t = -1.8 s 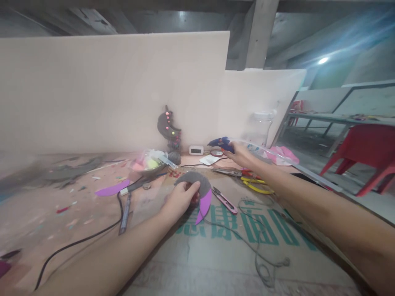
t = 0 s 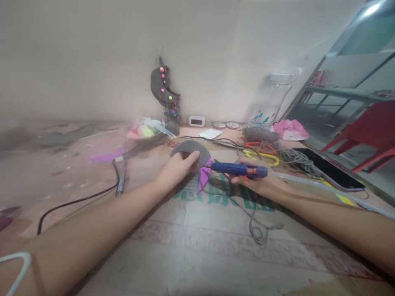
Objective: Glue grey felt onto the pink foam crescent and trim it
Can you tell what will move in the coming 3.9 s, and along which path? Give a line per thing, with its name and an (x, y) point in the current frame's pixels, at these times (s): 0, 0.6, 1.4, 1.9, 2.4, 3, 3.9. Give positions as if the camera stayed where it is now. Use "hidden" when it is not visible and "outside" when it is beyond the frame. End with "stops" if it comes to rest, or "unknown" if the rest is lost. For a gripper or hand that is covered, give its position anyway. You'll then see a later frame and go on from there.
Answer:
blue hot glue gun: hidden (239, 172) (239, 172) (241, 168) (242, 166) (243, 164) (248, 146)

